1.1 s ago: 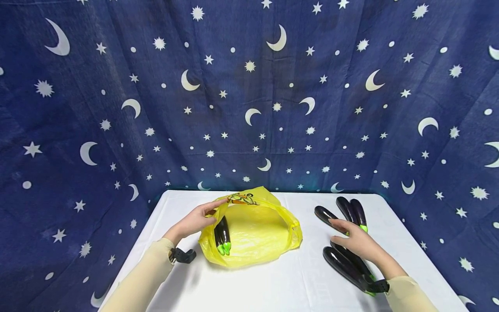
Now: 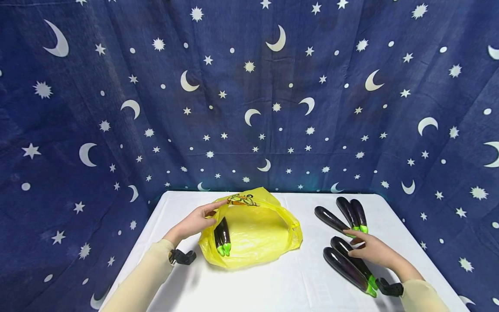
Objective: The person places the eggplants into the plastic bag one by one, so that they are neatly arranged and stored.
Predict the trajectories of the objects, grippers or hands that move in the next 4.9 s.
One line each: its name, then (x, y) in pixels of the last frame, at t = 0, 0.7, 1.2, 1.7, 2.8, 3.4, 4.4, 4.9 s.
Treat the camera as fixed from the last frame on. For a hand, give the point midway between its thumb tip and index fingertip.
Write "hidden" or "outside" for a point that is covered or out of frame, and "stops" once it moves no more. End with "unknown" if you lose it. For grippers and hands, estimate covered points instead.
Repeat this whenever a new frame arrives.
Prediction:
dark purple eggplant with green stem: (353, 259) (353, 259) (353, 259) (353, 259) (354, 259) (353, 259) (354, 259) (361, 251)
right hand: (349, 244) (355, 250) (355, 252) (356, 252) (354, 252) (354, 252) (356, 251) (364, 243)

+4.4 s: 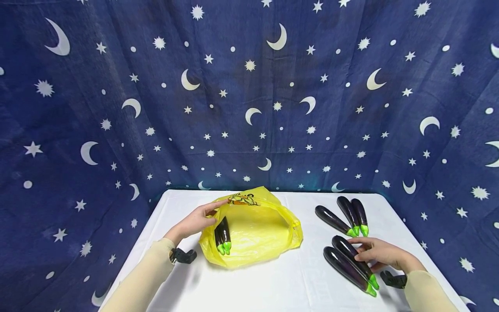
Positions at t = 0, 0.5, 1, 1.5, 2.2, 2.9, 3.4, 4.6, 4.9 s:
dark purple eggplant with green stem: (354, 258) (361, 250) (350, 237) (338, 234) (321, 235) (306, 236) (297, 237) (271, 241) (264, 239)
right hand: (356, 251) (364, 243) (356, 231) (344, 229) (325, 228) (310, 229) (300, 230) (271, 236) (264, 233)

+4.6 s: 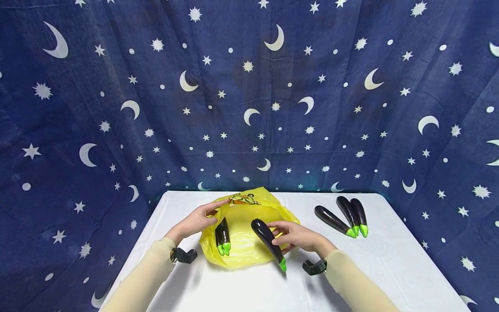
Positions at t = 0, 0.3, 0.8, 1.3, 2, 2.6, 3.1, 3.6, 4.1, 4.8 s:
dark purple eggplant with green stem: (270, 242) (263, 240) (251, 235) (241, 231) (235, 225) (233, 226) stops
right hand: (270, 236) (263, 234) (252, 229) (243, 223) (237, 220) (235, 220) (235, 222) (235, 222) (237, 221) (241, 224)

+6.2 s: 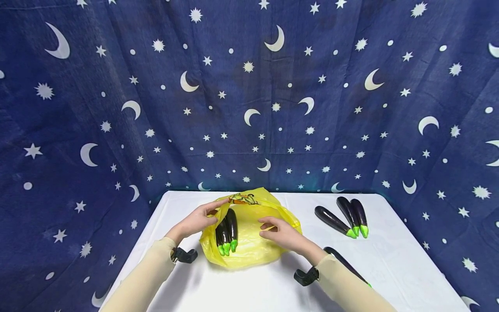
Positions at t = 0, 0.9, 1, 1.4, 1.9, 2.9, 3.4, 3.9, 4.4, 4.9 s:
right hand: (260, 229) (293, 226) (296, 226) (307, 225) (320, 230) (331, 245) (339, 254) (342, 258) (345, 261) (348, 262)

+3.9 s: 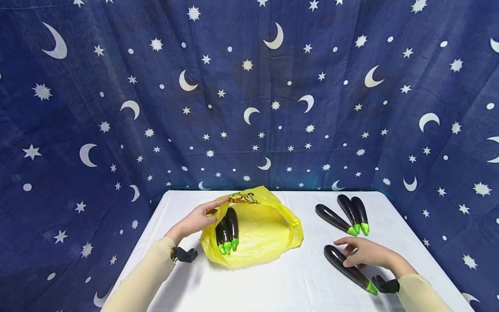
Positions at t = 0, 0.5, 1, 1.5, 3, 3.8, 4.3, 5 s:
right hand: (343, 256) (346, 259) (349, 261) stops

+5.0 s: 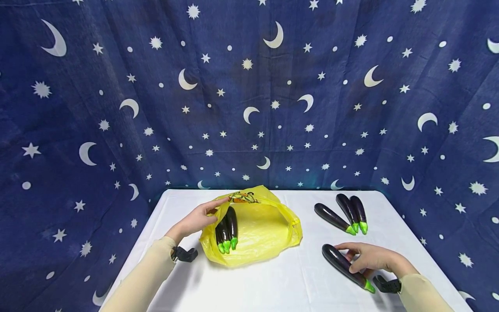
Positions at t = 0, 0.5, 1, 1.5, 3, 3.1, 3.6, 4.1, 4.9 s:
dark purple eggplant with green stem: (345, 266) (338, 258) (326, 245) (309, 238) (262, 233) (260, 231) (253, 228) (249, 225) (243, 221)
right hand: (347, 263) (340, 252) (330, 239) (313, 233) (265, 227) (263, 227) (256, 223) (253, 219) (246, 216)

